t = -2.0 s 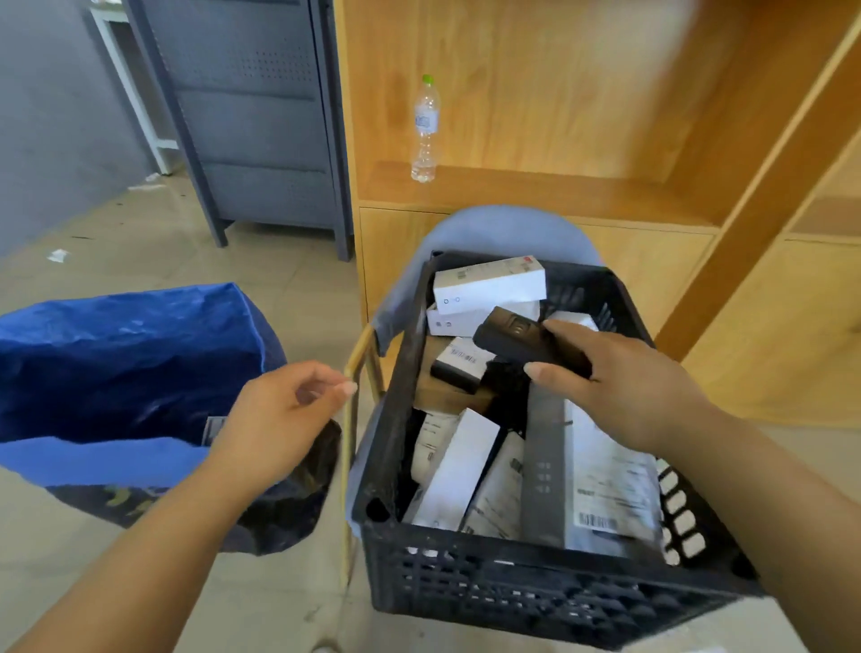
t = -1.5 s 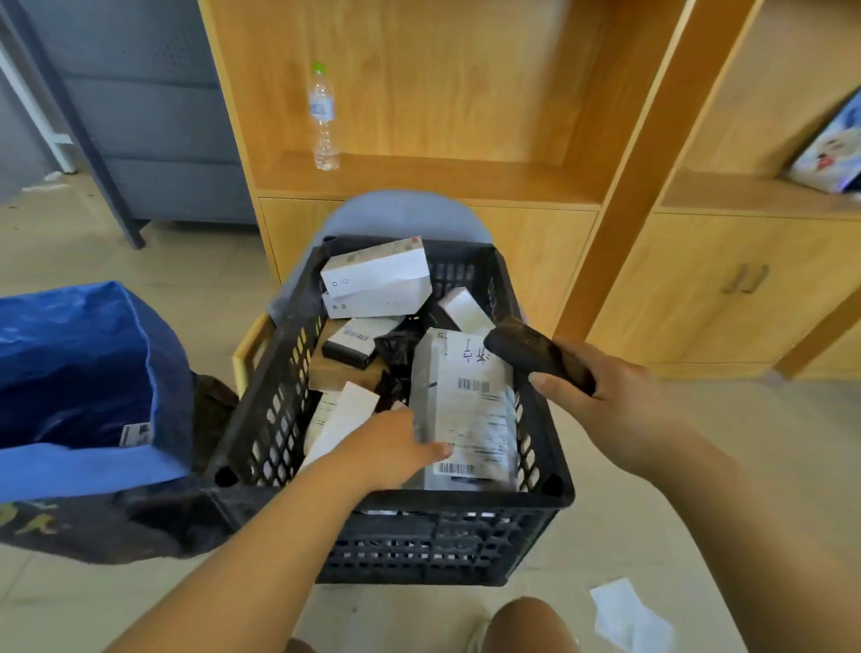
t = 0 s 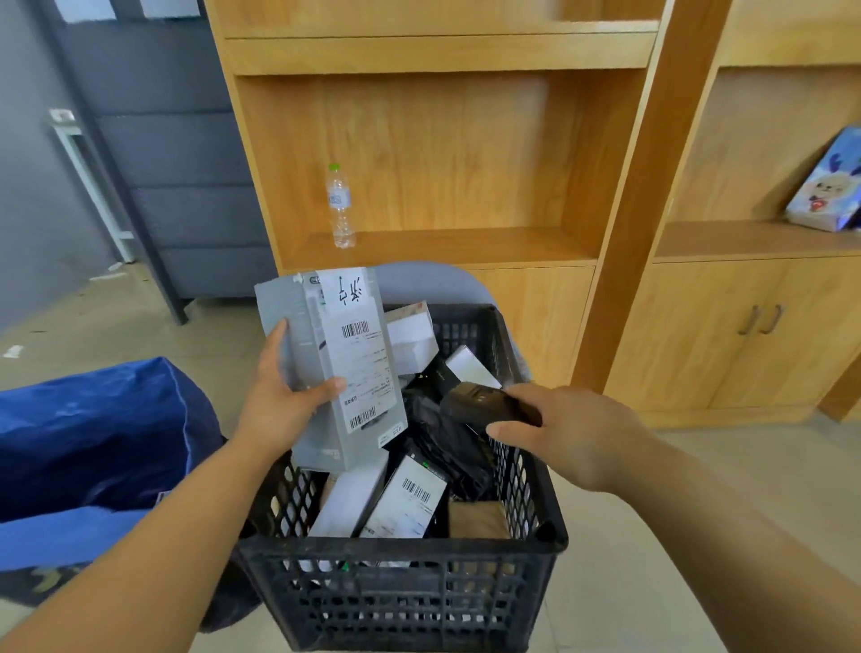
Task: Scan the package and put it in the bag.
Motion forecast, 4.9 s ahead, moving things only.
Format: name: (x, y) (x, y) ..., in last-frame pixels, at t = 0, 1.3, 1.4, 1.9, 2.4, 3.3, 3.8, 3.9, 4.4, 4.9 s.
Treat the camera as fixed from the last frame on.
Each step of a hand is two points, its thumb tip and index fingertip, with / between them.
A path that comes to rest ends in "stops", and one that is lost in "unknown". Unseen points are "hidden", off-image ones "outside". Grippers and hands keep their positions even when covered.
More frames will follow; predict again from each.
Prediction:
black handheld scanner: (487, 407) (345, 352) (290, 354) (179, 355) (212, 364) (458, 391) (481, 391) (489, 387) (499, 384) (489, 383)
large grey wrapped package: (334, 366) (112, 382) (48, 408) outside (34, 476) hidden hidden hidden hidden hidden
white box with shipping label: (350, 498) (350, 498) (350, 498) (350, 498) (350, 498) (355, 483) (349, 480) (355, 458) (393, 437) (389, 462)
left hand: (342, 380)/(286, 317) (140, 414)/(26, 377) (80, 428)/outside (20, 404)/outside (103, 446)/(81, 472) (383, 500)/(358, 435) (369, 470)/(351, 430) (371, 447)/(355, 418) (409, 451)/(406, 418) (404, 468)/(380, 420)
right hand: (485, 417)/(497, 404) (333, 371)/(356, 339) (279, 372)/(303, 348) (162, 361)/(194, 338) (193, 372)/(230, 351) (453, 401)/(468, 382) (478, 399)/(491, 376) (485, 396)/(497, 376) (493, 394)/(503, 375) (482, 391)/(493, 373)

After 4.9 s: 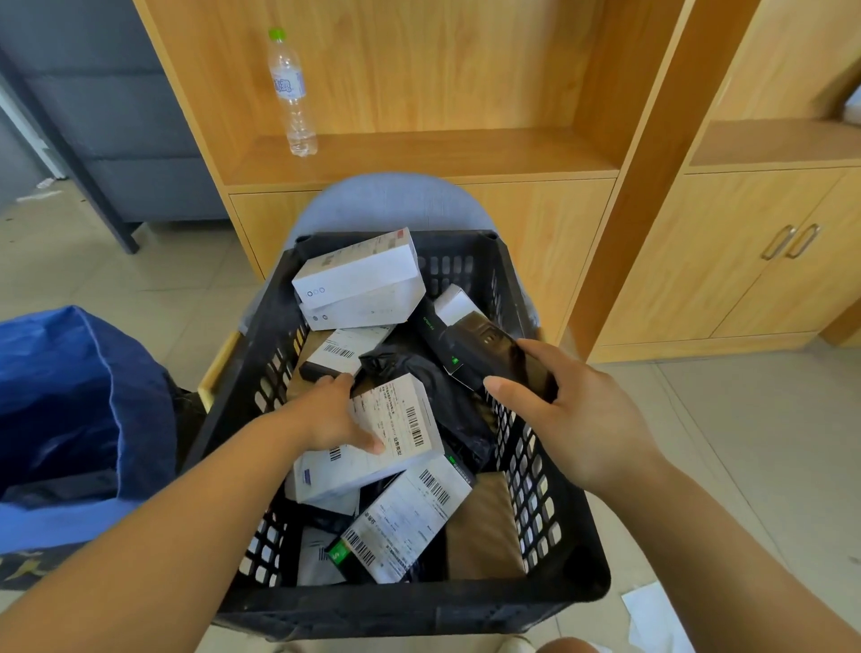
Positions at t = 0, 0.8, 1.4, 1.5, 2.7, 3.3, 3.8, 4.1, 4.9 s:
black handheld scanner: (499, 355) (494, 394) (485, 368) (484, 366) (81, 316) (237, 342) (510, 361) (588, 305) (581, 268)
white box with shipping label: (367, 438) (344, 421) (305, 374) (302, 376) outside hidden hidden hidden hidden
white box with handwritten label: (455, 304) (455, 304) (455, 304) (455, 304) (455, 304) (455, 304) (455, 304) (455, 304) (461, 325)
left hand: (385, 449)/(355, 385) (340, 413)/(325, 378) (312, 377)/(268, 345) (309, 378)/(266, 345) outside (52, 408)/(55, 419) (364, 421)/(352, 433) (454, 363)/(437, 332) (453, 318)/(440, 320)
right hand: (491, 373)/(503, 338) (488, 411)/(507, 383) (479, 389)/(506, 357) (476, 388)/(506, 352) (51, 336)/(112, 309) (212, 364)/(262, 325) (505, 382)/(517, 351) (580, 320)/(590, 306) (581, 276)/(587, 275)

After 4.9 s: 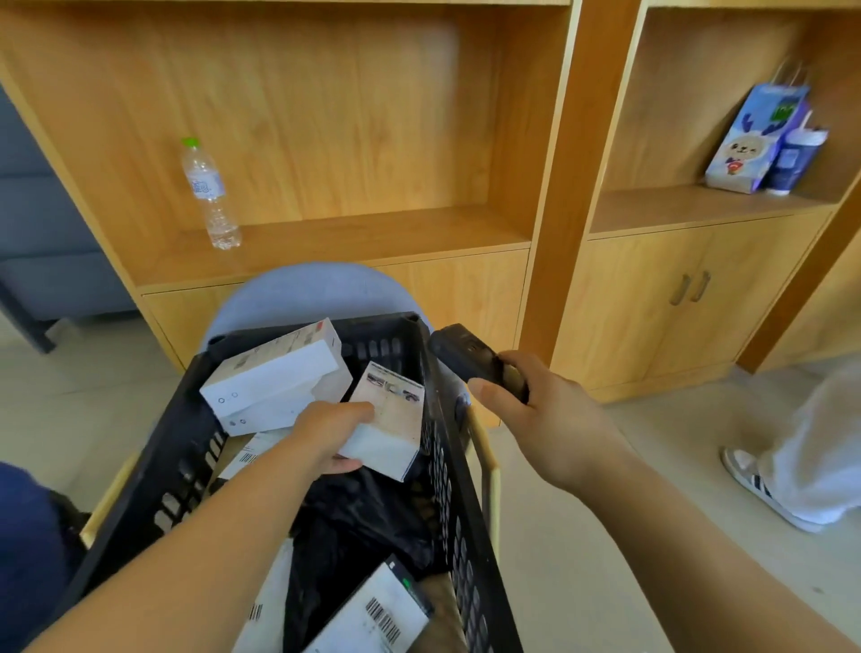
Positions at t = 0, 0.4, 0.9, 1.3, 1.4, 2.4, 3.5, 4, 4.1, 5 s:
black handheld scanner: (478, 364) (463, 398) (427, 421) (424, 429) (423, 432) (405, 512) outside (21, 513) (74, 502) (401, 369)
white box with handwritten label: (383, 419) (303, 432) (328, 485) (332, 499) (329, 504) (228, 482) outside outside outside hidden
left hand: (373, 414)/(362, 415) (290, 484)/(273, 459) (317, 533)/(311, 503) (298, 529)/(264, 476) (297, 535)/(266, 496) (203, 564)/(170, 527) outside outside outside (243, 409)/(213, 372)
right hand: (476, 375)/(487, 367) (472, 411)/(469, 401) (445, 434)/(437, 426) (425, 443)/(433, 429) (423, 450)/(431, 429) (401, 543)/(433, 497) outside outside/(68, 465) (3, 558)/(118, 456) (376, 390)/(412, 349)

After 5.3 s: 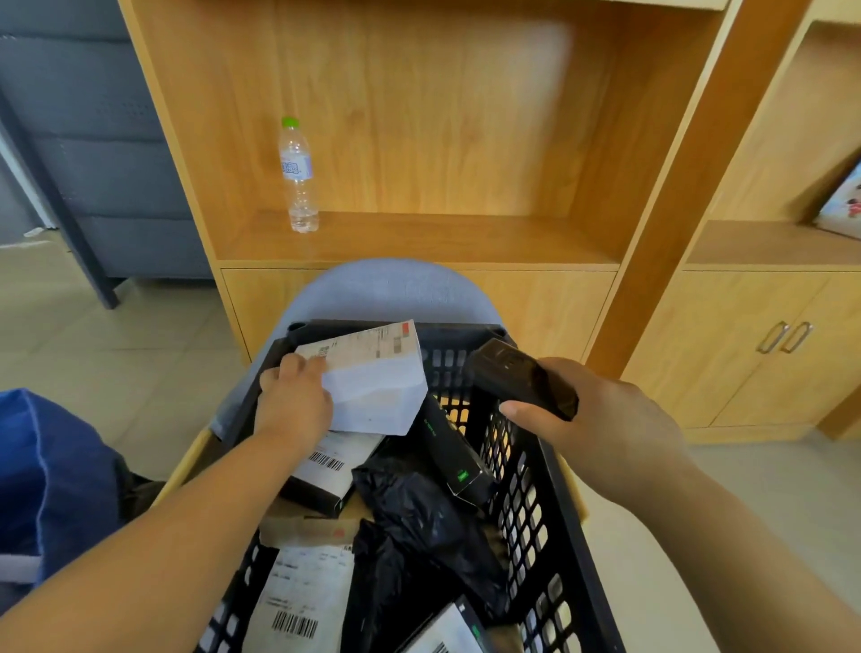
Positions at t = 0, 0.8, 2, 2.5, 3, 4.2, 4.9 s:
black handheld scanner: (522, 380) (528, 424) outside (309, 607) outside (467, 508) (549, 400)
white box with red-marked label: (361, 362) (381, 405) (320, 527) outside outside hidden hidden
white box with product picture: (377, 409) (377, 409) (377, 409) (377, 409) (377, 409) (377, 409) (358, 392)
left hand: (323, 388)/(319, 352) (357, 432)/(348, 427) (285, 603)/(260, 541) outside outside (297, 484)/(297, 490) (382, 382)/(344, 381)
right hand: (505, 400)/(524, 361) (513, 443)/(528, 412) outside/(546, 612) outside/(344, 508) outside/(16, 502) (444, 572)/(479, 460) (543, 421)/(554, 379)

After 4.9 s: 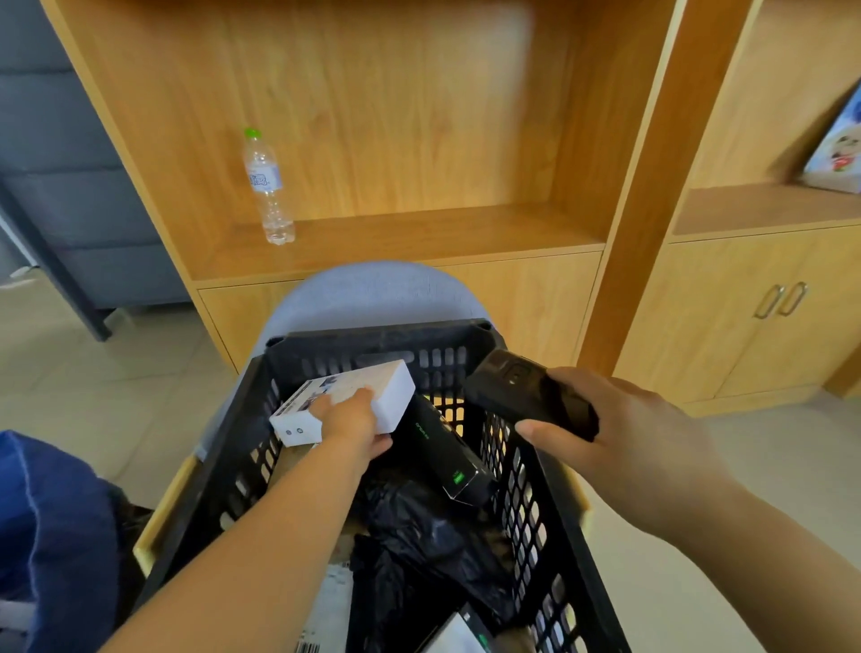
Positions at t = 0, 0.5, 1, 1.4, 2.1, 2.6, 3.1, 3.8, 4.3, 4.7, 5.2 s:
black handheld scanner: (530, 394) (537, 451) (543, 468) (532, 480) (563, 564) (544, 609) (173, 645) (211, 575) (474, 515) (493, 462) (507, 514)
white box with product picture: (343, 403) (303, 383) (390, 452) (394, 456) (340, 499) (260, 533) outside hidden hidden hidden hidden
black and green box with white label: (313, 483) (313, 483) (313, 483) (313, 483) (313, 483) (313, 483) (313, 483) (313, 483) (313, 483) (332, 463) (295, 453)
left hand: (365, 390)/(328, 393) (326, 436)/(279, 405) (334, 469)/(318, 451) (384, 507)/(350, 491) (307, 568)/(244, 502) (217, 617)/(146, 549) outside outside (306, 533)/(295, 501) (338, 496)/(293, 486) (272, 495)/(248, 473)
right hand: (522, 418)/(535, 371) (529, 495)/(540, 422) (539, 513)/(545, 437) (523, 513)/(537, 453) (561, 612)/(591, 557) outside/(552, 562) outside/(233, 543) (154, 646)/(259, 512) (448, 560)/(488, 486) (478, 494)/(507, 437) (485, 553)/(516, 471)

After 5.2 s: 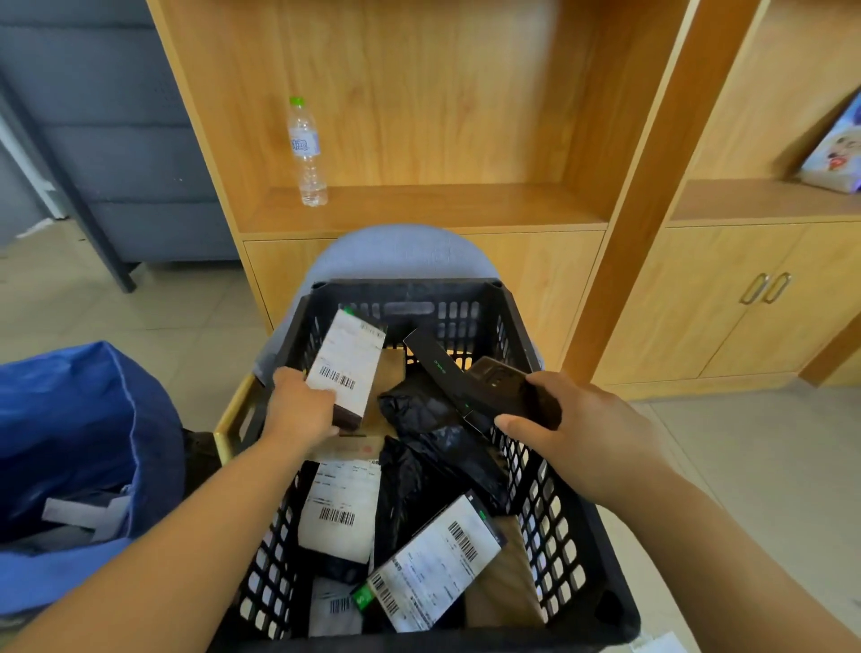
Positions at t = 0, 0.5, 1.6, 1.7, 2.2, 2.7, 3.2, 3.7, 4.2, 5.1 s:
black handheld scanner: (511, 394) (507, 403) (506, 417) (505, 419) (520, 420) (522, 434) (508, 472) (512, 474) (511, 492) (516, 537)
black and green box with white label: (344, 365) (349, 386) (316, 397) (315, 398) (313, 396) (316, 379) (310, 377) (305, 382) (302, 380) (283, 382)
left hand: (326, 394)/(307, 378) (309, 438)/(298, 395) (284, 456)/(268, 411) (282, 455)/(264, 412) (279, 455)/(263, 409) (285, 441)/(265, 394) (273, 440)/(252, 392) (265, 448)/(247, 398) (267, 441)/(248, 390) (259, 436)/(250, 383)
right hand: (496, 411)/(519, 372) (496, 425)/(521, 378) (488, 444)/(516, 390) (488, 446)/(516, 392) (508, 428)/(520, 413) (527, 382)/(464, 433) (481, 418)/(474, 489) (477, 422)/(484, 499) (468, 446)/(492, 518) (455, 487)/(482, 546)

